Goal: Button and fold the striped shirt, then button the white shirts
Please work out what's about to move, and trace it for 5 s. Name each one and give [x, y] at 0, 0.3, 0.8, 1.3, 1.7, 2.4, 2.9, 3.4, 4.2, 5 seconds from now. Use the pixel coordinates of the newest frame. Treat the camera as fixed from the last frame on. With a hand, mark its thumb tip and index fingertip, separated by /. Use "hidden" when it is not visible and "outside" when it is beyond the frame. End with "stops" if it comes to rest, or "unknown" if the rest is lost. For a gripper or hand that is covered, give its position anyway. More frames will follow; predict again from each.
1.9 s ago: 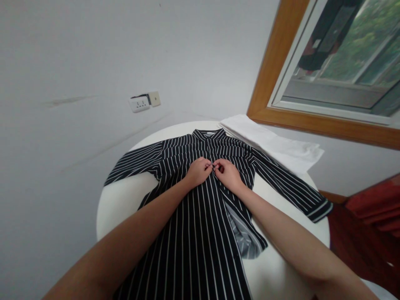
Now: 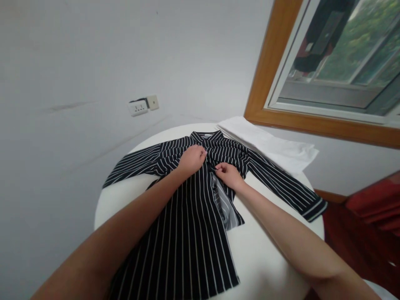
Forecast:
black shirt with white stripes: [200, 190] [201, 196] [200, 197] [200, 198] [199, 195] stops
left hand: [206, 154]/[205, 157] [208, 169]/[209, 171] [211, 175]/[210, 173] [210, 175]/[208, 175] [208, 172]/[207, 175] [208, 172]/[208, 175] [207, 171]/[207, 174] [206, 172]/[208, 175] [205, 170]/[202, 176] [205, 171]/[203, 176]
right hand: [217, 174]/[215, 172] [217, 173]/[215, 172] [214, 172]/[214, 172] [213, 174]/[214, 172] [212, 175]/[212, 171] [211, 176]/[210, 171] [211, 174]/[210, 171] [211, 175]/[209, 172] [211, 174]/[207, 171] [209, 167]/[211, 172]

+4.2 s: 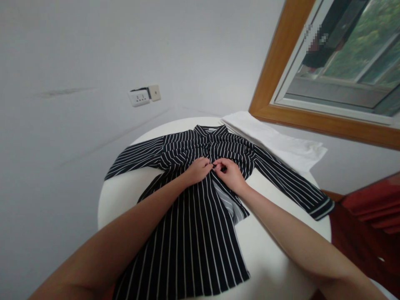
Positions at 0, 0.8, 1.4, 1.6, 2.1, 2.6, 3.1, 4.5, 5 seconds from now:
black shirt with white stripes: [203, 190] [203, 190] [204, 190] [204, 191] [204, 189] [202, 183] [202, 181] [205, 165] [202, 164]
left hand: [211, 164]/[207, 170] [210, 166]/[208, 170] [214, 164]/[214, 169] [217, 168]/[213, 169] [212, 167]/[210, 173] [206, 155]/[204, 161] [205, 153]/[205, 158] [218, 173]/[221, 172] [224, 177]/[222, 175]
right hand: [217, 169]/[213, 166] [215, 162]/[217, 167] [217, 160]/[219, 170] [217, 160]/[220, 171] [216, 162]/[219, 170] [216, 169]/[220, 177] [226, 159]/[229, 162] [232, 169]/[228, 172] [231, 168]/[229, 169]

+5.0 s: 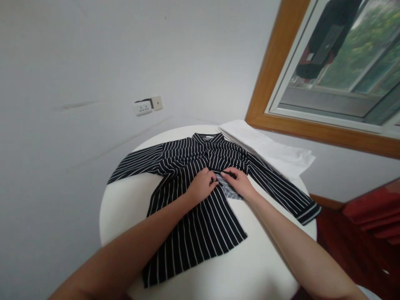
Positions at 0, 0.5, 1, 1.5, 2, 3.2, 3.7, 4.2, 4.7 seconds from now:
right hand: [224, 174]/[222, 175] [238, 162]/[237, 164] [222, 176]/[223, 177] [222, 176]/[221, 180] [224, 186]/[219, 186] [224, 185]/[220, 185] [224, 187]/[219, 185] [222, 185]/[219, 183] [221, 185]/[219, 185]

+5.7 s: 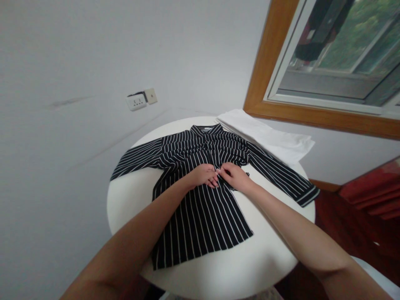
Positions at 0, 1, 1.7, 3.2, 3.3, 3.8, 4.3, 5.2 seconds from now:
black shirt with white stripes: [200, 163] [200, 176] [197, 166] [200, 162] stops
left hand: [222, 174]/[217, 176] [203, 154]/[203, 162] [214, 167]/[212, 169] [218, 175]/[214, 180] [220, 174]/[216, 180] [224, 177]/[219, 181] stops
right hand: [219, 171]/[223, 177] [222, 170]/[223, 174] [225, 167]/[222, 169] [223, 169]/[224, 172] [222, 169]/[224, 171] [221, 175]/[221, 175] stops

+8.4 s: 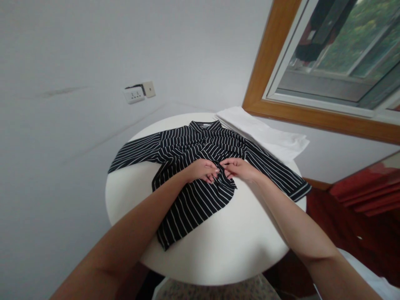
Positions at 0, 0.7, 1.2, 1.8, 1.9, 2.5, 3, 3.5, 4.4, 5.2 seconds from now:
black shirt with white stripes: [198, 157] [198, 158] [199, 158] [199, 158] [199, 158] [199, 157] [198, 155] [201, 165] [203, 168] [213, 173]
left hand: [222, 172]/[217, 174] [220, 172]/[217, 174] [221, 172]/[217, 175] [222, 164]/[217, 175] [221, 166]/[216, 175] [221, 165]/[215, 171] [222, 166]/[215, 169] [208, 152]/[204, 156] [192, 155]/[187, 148] [189, 154]/[187, 145]
right hand: [222, 167]/[220, 168] [217, 165]/[221, 172] [217, 168]/[220, 173] [217, 172]/[219, 173] [216, 171]/[219, 173] [217, 165]/[221, 172] [219, 162]/[222, 170] [225, 168]/[219, 163] [245, 150]/[239, 150] [261, 175]/[254, 171]

